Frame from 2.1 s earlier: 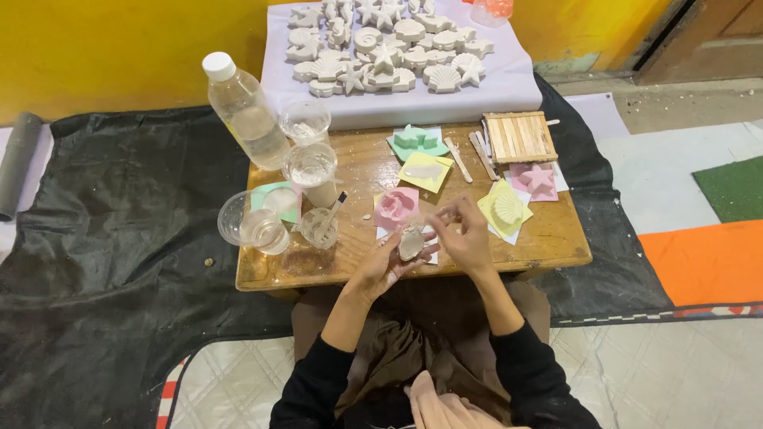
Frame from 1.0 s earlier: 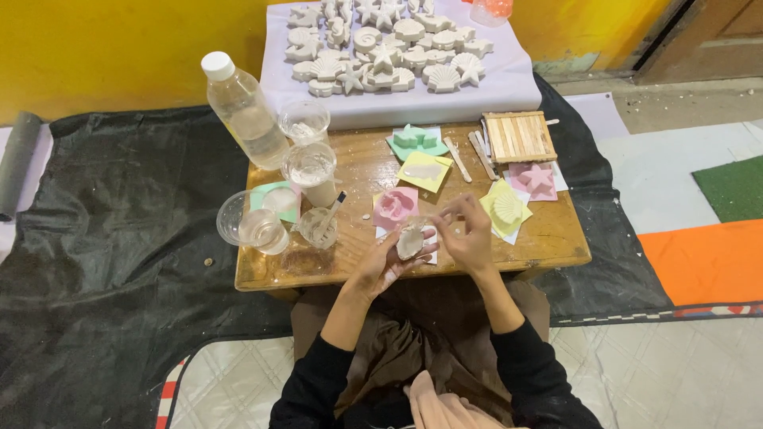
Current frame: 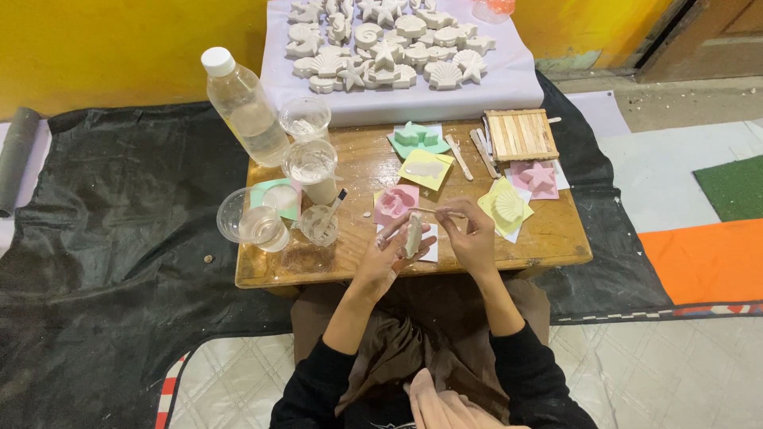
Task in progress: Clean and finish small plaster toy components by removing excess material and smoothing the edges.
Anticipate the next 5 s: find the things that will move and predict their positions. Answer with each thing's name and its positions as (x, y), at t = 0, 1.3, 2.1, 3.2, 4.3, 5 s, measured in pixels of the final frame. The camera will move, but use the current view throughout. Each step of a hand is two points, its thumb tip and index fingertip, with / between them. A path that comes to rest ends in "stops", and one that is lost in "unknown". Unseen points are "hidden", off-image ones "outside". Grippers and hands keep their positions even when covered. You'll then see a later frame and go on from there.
white plaster fish: (414, 236) (412, 234) (409, 225) (409, 218) (399, 207) (419, 224)
wooden craft stick: (434, 211) (428, 228) (428, 238) (428, 221) (437, 226) (446, 222)
left hand: (405, 227)/(413, 211) (399, 222)/(405, 204) (395, 217)/(400, 196) (391, 208)/(397, 184) (406, 210)/(385, 184) (423, 232)/(414, 182)
right hand: (433, 214)/(437, 210) (433, 229)/(429, 229) (427, 238)/(423, 239) (427, 221)/(426, 222) (442, 232)/(441, 230) (428, 227)/(434, 218)

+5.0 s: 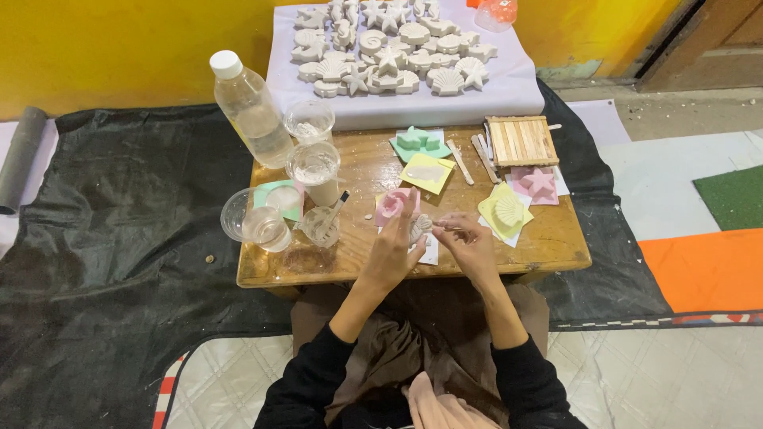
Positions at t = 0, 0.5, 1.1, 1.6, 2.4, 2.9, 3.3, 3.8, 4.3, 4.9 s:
white plaster fish: (420, 228) (422, 228) (429, 229) (425, 231) (427, 235) (422, 234) (420, 236) (426, 242) (436, 214) (426, 64)
left hand: (424, 236)/(416, 186) (420, 239)/(422, 199) (427, 237)/(438, 206) (424, 250)/(408, 198) (425, 248)/(413, 206) (420, 245)/(398, 202) (420, 251)/(394, 201) (422, 254)/(400, 208) (430, 237)/(391, 183) (411, 256)/(391, 225)
right hand: (429, 231)/(435, 222) (445, 226)/(445, 224) (437, 231)/(441, 212) (445, 228)/(455, 211) (442, 236)/(448, 211) (445, 245)/(448, 231) (446, 245)/(452, 205) (436, 247)/(440, 217) (449, 223)/(465, 194) (435, 67)/(456, 30)

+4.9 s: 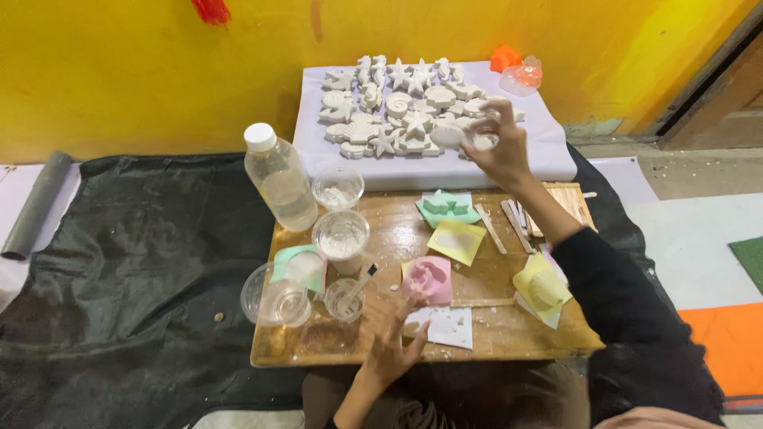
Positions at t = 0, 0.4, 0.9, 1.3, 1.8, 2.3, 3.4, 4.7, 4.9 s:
white plaster fish: (451, 137) (428, 117) (428, 107) (425, 108) (463, 128) (451, 140) (445, 149) stops
left hand: (430, 327)/(411, 296) (419, 326)/(403, 300) (414, 331)/(396, 303) (416, 332)/(395, 305) (415, 334)/(395, 306) (415, 333)/(397, 302) (420, 330)/(402, 300) (423, 288)/(389, 257) (426, 282)/(398, 261)
right hand: (460, 139)/(481, 110) (434, 124)/(450, 95) (436, 116)/(451, 86) (434, 113)/(443, 88) (474, 135)/(493, 110) (462, 145)/(477, 123) (464, 144)/(471, 118) (433, 282)/(442, 278) (440, 285)/(447, 281)

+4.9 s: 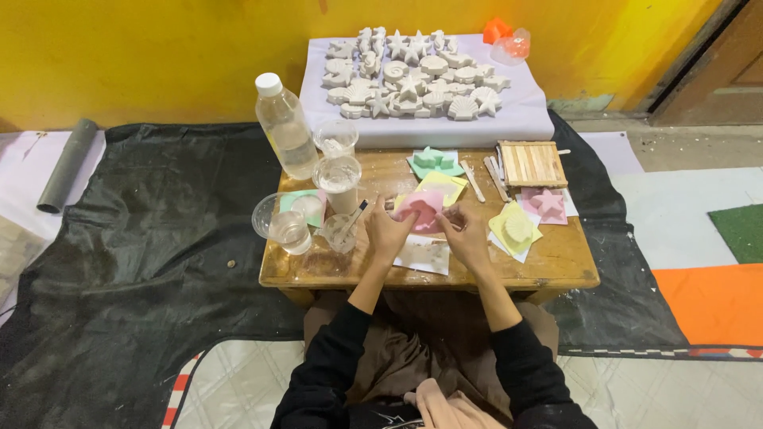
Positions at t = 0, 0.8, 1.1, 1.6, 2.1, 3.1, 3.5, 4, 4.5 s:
pink silicone mold with yellow backing: (421, 211) (432, 218) (435, 217) (431, 223) (441, 221) (431, 215) (432, 217) (435, 199) (424, 197)
left hand: (422, 215)/(397, 198) (417, 218)/(417, 213) (415, 212)/(418, 213) (410, 209)/(415, 209) (406, 203)/(413, 210) (413, 228)/(411, 219) (416, 221)/(410, 214) (425, 207)/(421, 203) (421, 202)/(426, 202)
right hand: (434, 215)/(440, 212) (441, 226)/(440, 208) (447, 226)/(444, 212) (448, 226)/(435, 220) (449, 215)/(447, 208) (447, 209)/(447, 209) (447, 212)/(446, 213) (437, 196)/(438, 195) (423, 191)/(427, 188)

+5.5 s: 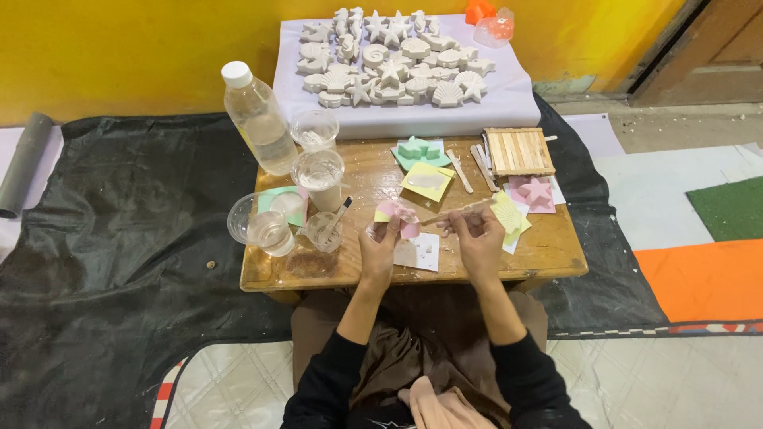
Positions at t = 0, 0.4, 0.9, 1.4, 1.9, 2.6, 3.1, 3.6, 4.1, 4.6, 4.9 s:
pink silicone mold with yellow backing: (398, 219) (401, 226) (407, 232) (415, 239) (411, 234) (413, 244) (411, 240) (410, 232) (415, 232) (415, 219) (419, 223)
wooden craft stick: (453, 213) (448, 206) (445, 215) (450, 218) (454, 220) (453, 224) (454, 226) (455, 218) (463, 216) (469, 209) (468, 207)
left hand: (395, 220)/(393, 216) (403, 217)/(407, 226) (406, 216)/(409, 227) (414, 217)/(413, 224) (412, 216)/(413, 222) (414, 217)/(413, 223) (415, 214)/(414, 223) (406, 209)/(409, 217) (416, 219)/(411, 225) (415, 224)/(409, 236) (417, 228)/(408, 238)
right hand: (451, 214)/(457, 218) (441, 206)/(449, 202) (439, 214)/(447, 217) (445, 214)/(453, 218) (450, 219)/(460, 218) (444, 218)/(453, 224) (447, 223)/(458, 227) (450, 219)/(457, 211) (459, 216)/(467, 209) (465, 207)/(470, 202) (464, 206)/(467, 201)

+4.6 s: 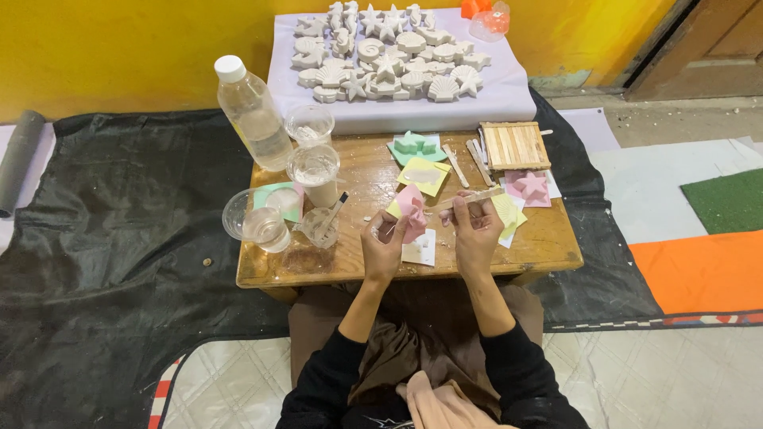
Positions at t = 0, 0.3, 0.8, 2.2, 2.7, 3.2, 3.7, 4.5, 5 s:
pink silicone mold with yellow backing: (409, 211) (412, 215) (413, 220) (408, 215) (407, 215) (408, 218) (400, 212) (390, 211) (393, 215)
wooden craft stick: (463, 200) (461, 199) (450, 195) (451, 199) (453, 201) (450, 199) (463, 200) (463, 159) (463, 159)
left hand: (409, 215)/(403, 228) (411, 220)/(402, 230) (416, 219)/(409, 228) (408, 213)/(410, 221) (403, 212)/(404, 218) (408, 213)/(410, 220) (398, 208)/(398, 215) (385, 207)/(384, 215) (387, 210)/(386, 217)
right hand: (458, 198)/(463, 194) (457, 197)/(461, 193) (445, 194)/(448, 189) (446, 201)/(448, 196) (449, 202)/(450, 198) (443, 202)/(444, 197) (455, 205)/(455, 201) (494, 155)/(493, 154) (483, 174)/(487, 173)

